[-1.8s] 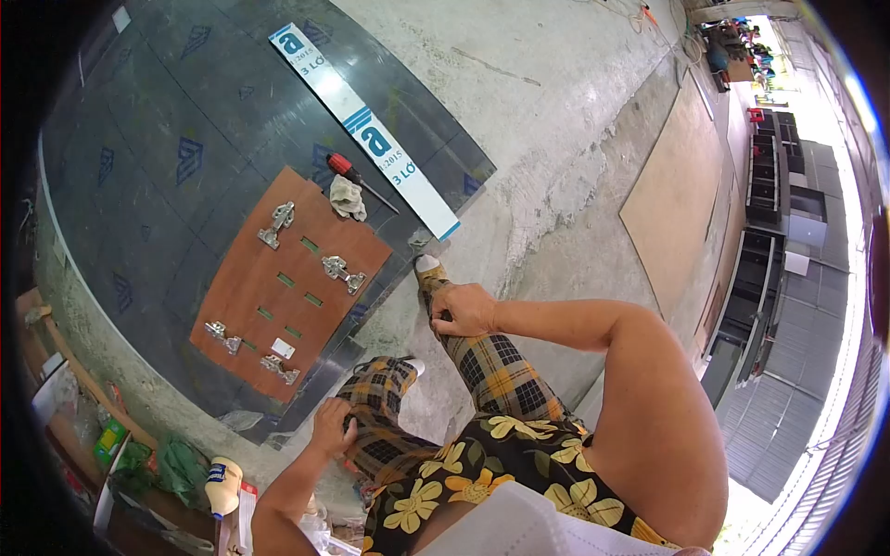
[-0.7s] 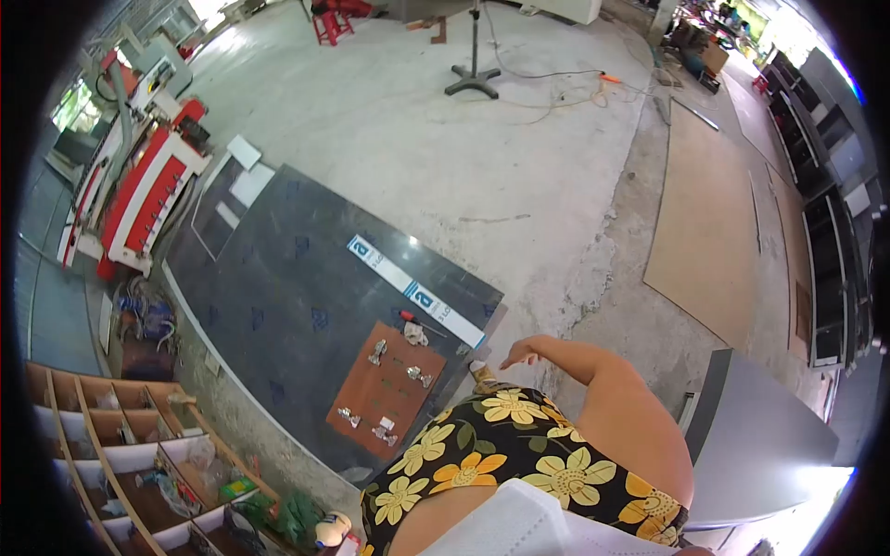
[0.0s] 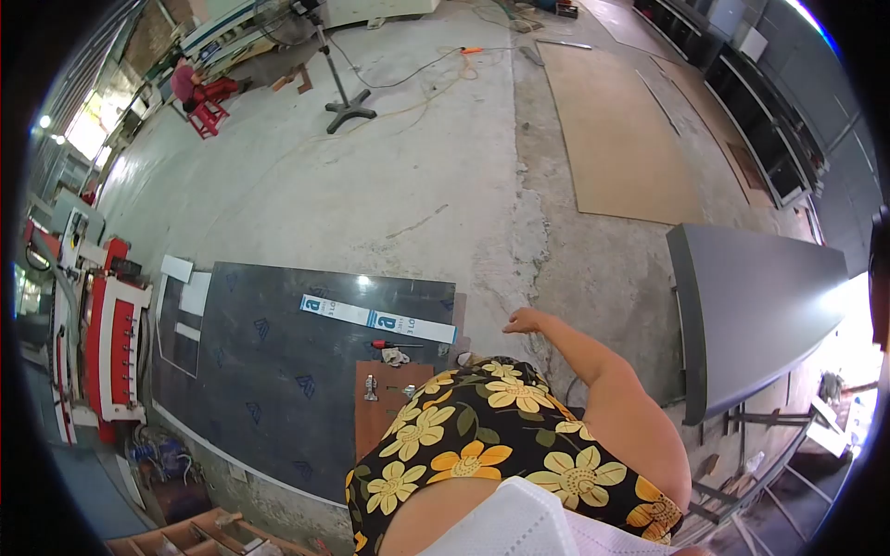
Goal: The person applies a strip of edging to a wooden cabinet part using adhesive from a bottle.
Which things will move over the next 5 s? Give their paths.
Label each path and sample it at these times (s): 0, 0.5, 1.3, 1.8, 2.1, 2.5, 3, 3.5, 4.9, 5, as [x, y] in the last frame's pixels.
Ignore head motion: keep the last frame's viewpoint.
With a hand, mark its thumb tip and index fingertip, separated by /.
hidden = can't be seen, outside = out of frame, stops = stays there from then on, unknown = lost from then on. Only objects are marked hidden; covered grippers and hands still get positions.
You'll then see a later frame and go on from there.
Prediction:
left hand: [411, 449]/[395, 444] [406, 438]/[394, 429] [445, 391]/[436, 380] [442, 364]/[433, 357] [431, 325]/[422, 323] [426, 287]/[417, 290] [464, 224]/[454, 227] [645, 96]/[641, 87] [690, 83]/[684, 81] [675, 105]/[667, 101]
right hand: [503, 333]/[512, 325] [559, 402]/[567, 401] [595, 421]/[594, 425] [581, 418]/[580, 422] [588, 336]/[588, 342] [590, 287]/[591, 291] [611, 261]/[612, 269] [686, 128]/[684, 133] [737, 164]/[732, 172] [736, 174]/[731, 182]

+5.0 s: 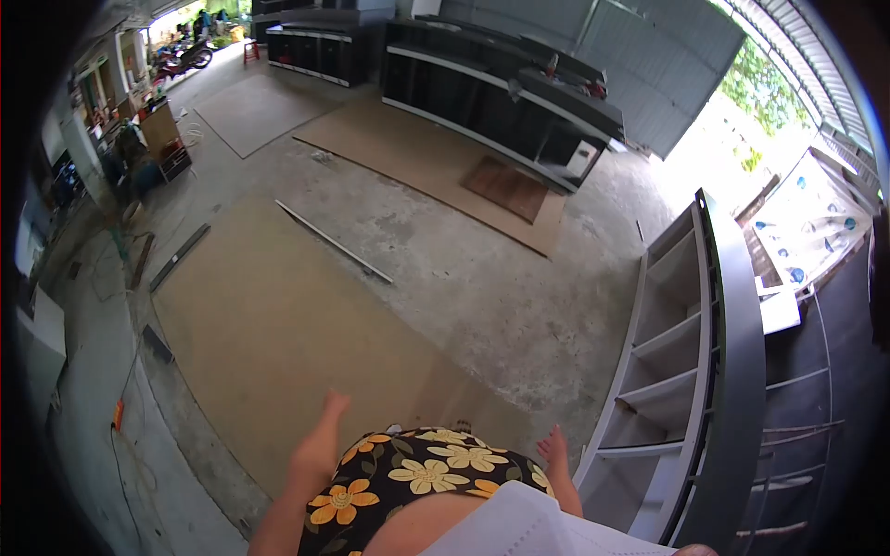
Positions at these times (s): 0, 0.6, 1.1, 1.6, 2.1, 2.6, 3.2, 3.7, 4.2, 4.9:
left hand: [350, 401]/[331, 392] [391, 299]/[372, 294] [410, 199]/[393, 202] [434, 170]/[419, 173] [453, 153]/[438, 152] [433, 125]/[418, 126] [408, 129]/[407, 127] [411, 100]/[402, 102] [389, 88]/[379, 90] [381, 68]/[373, 69]
right hand: [557, 424]/[551, 430] [595, 340]/[590, 352] [530, 190]/[530, 199] [558, 246]/[557, 259] [542, 165]/[542, 173] [516, 179]/[519, 181] [496, 118]/[497, 124] [464, 87]/[464, 93] [457, 86]/[458, 91] [431, 47]/[432, 49]

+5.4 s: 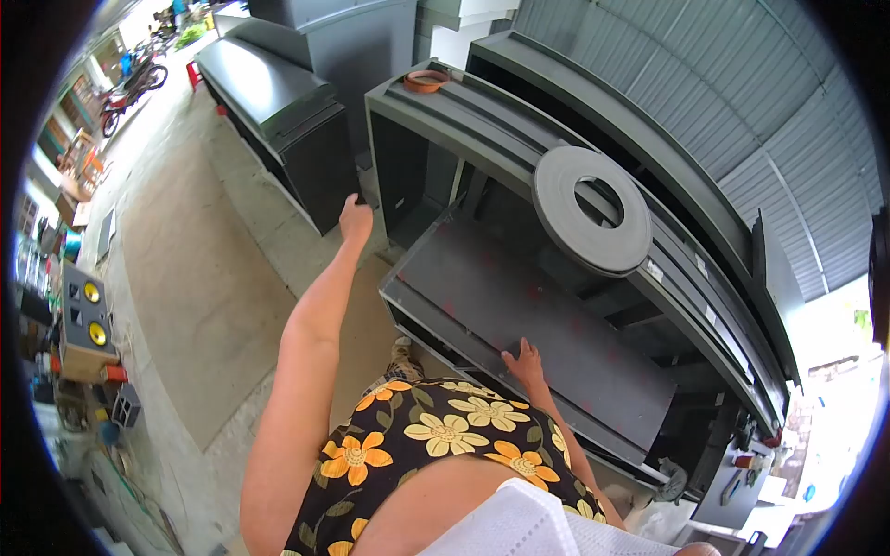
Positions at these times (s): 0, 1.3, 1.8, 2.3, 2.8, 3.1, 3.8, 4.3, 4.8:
coiled brown edging strip: [424, 81] [430, 81] [432, 55] [468, 94] [515, 332] [563, 450] [554, 531] [564, 511] outside
left hand: [362, 207]/[354, 195] [418, 92]/[418, 87] [426, 66]/[419, 66] [434, 86]/[434, 99] [505, 327]/[500, 324] [539, 461]/[536, 456] [535, 527]/[538, 519] [601, 488]/[590, 490] [651, 427]/[650, 442]
right hand: [503, 356]/[526, 339] [481, 353]/[519, 344] unknown

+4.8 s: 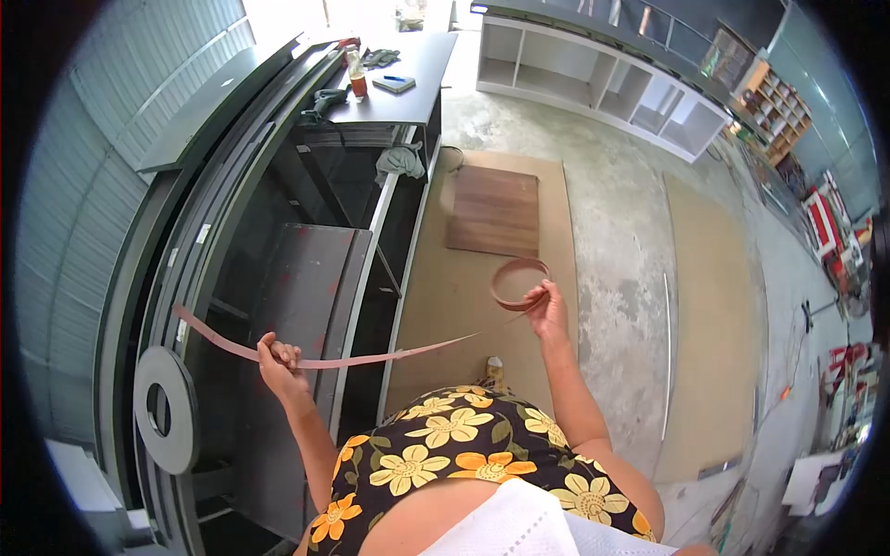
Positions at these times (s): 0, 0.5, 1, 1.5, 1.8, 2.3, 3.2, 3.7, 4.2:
coiled brown edging strip: [503, 309] [557, 281] [477, 212] [417, 198] [406, 202] [406, 207] [402, 169] [387, 210] [385, 251]
left hand: [260, 342]/[274, 335] [263, 358]/[268, 346] [253, 429]/[252, 419] [250, 355]/[250, 350] [250, 373]/[247, 369] [309, 461]/[305, 457] [299, 381]/[293, 371] [378, 389]/[370, 383] [417, 404]/[403, 395]
right hand: [546, 281]/[544, 287] [617, 232]/[613, 236] [592, 187]/[592, 193] [560, 141]/[563, 146] [531, 154]/[534, 149] [476, 126]/[473, 127] [473, 120]/[473, 123] [459, 117]/[460, 120] [448, 161]/[451, 163]

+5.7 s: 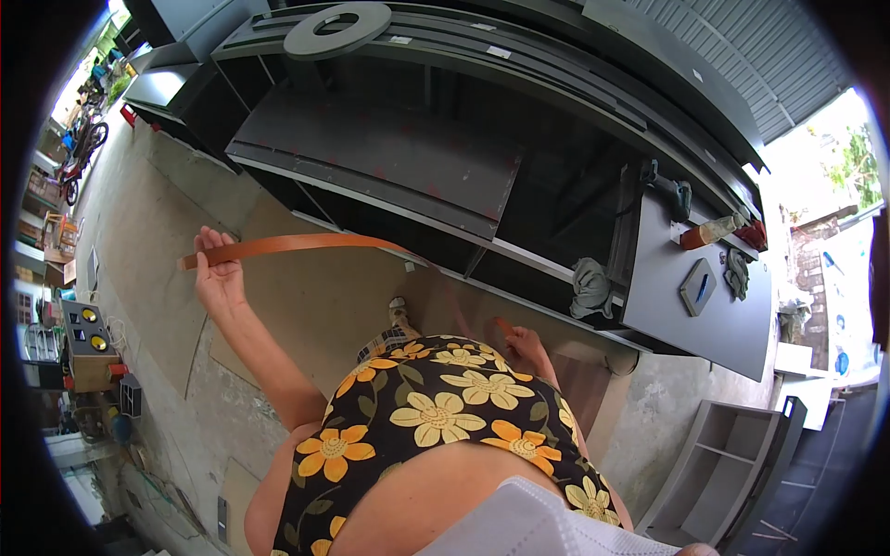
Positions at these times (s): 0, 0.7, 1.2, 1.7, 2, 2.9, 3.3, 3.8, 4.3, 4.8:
coiled brown edging strip: [389, 247] [364, 171] [403, 195] [373, 143] [358, 153] [364, 173] [324, 143] [317, 164] [296, 118] [281, 88]
left hand: [196, 253]/[198, 235] [212, 139]/[220, 131] [266, 91]/[264, 107] [293, 156]/[295, 160] [298, 167]/[303, 170] [334, 132]/[343, 131] [318, 137]/[333, 124] [286, 139]/[299, 124] [230, 110]/[236, 104] [180, 81]/[179, 78]
right hand: [508, 338]/[505, 334] [509, 285]/[506, 286] [496, 164]/[483, 158] [404, 122]/[398, 120] [416, 138]/[408, 138] [404, 203]/[399, 202] [405, 198]/[418, 175] [400, 172]/[406, 165] [555, 172]/[549, 169] [488, 220]/[501, 213]

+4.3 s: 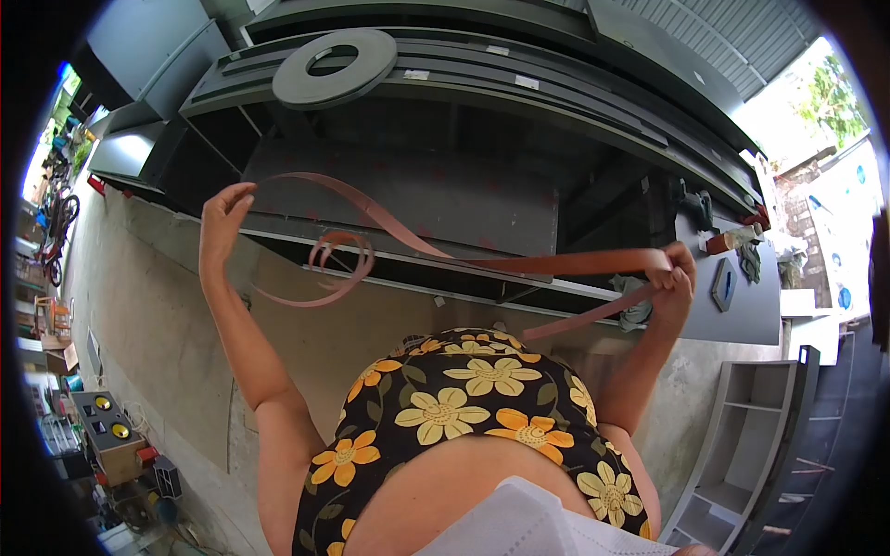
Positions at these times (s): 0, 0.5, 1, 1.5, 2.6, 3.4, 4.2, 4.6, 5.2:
coiled brown edging strip: [382, 222] [343, 178] [309, 143] [324, 190] [428, 210] [449, 211] [498, 241] [485, 240] [500, 263]
left hand: [250, 199]/[254, 188] [166, 167]/[162, 162] [156, 169]/[155, 166] [230, 122]/[229, 118] [347, 207]/[343, 197] [423, 197]/[430, 197] [432, 212]/[434, 211] [405, 227]/[405, 226] [439, 252]/[448, 246]
right hand: [675, 271]/[662, 260] [597, 300]/[607, 291] [573, 304]/[578, 295] [540, 343]/[542, 319] [512, 274]/[513, 270] [511, 250]/[505, 240] [699, 241]/[701, 218] [732, 250]/[733, 253] [694, 240]/[697, 236]

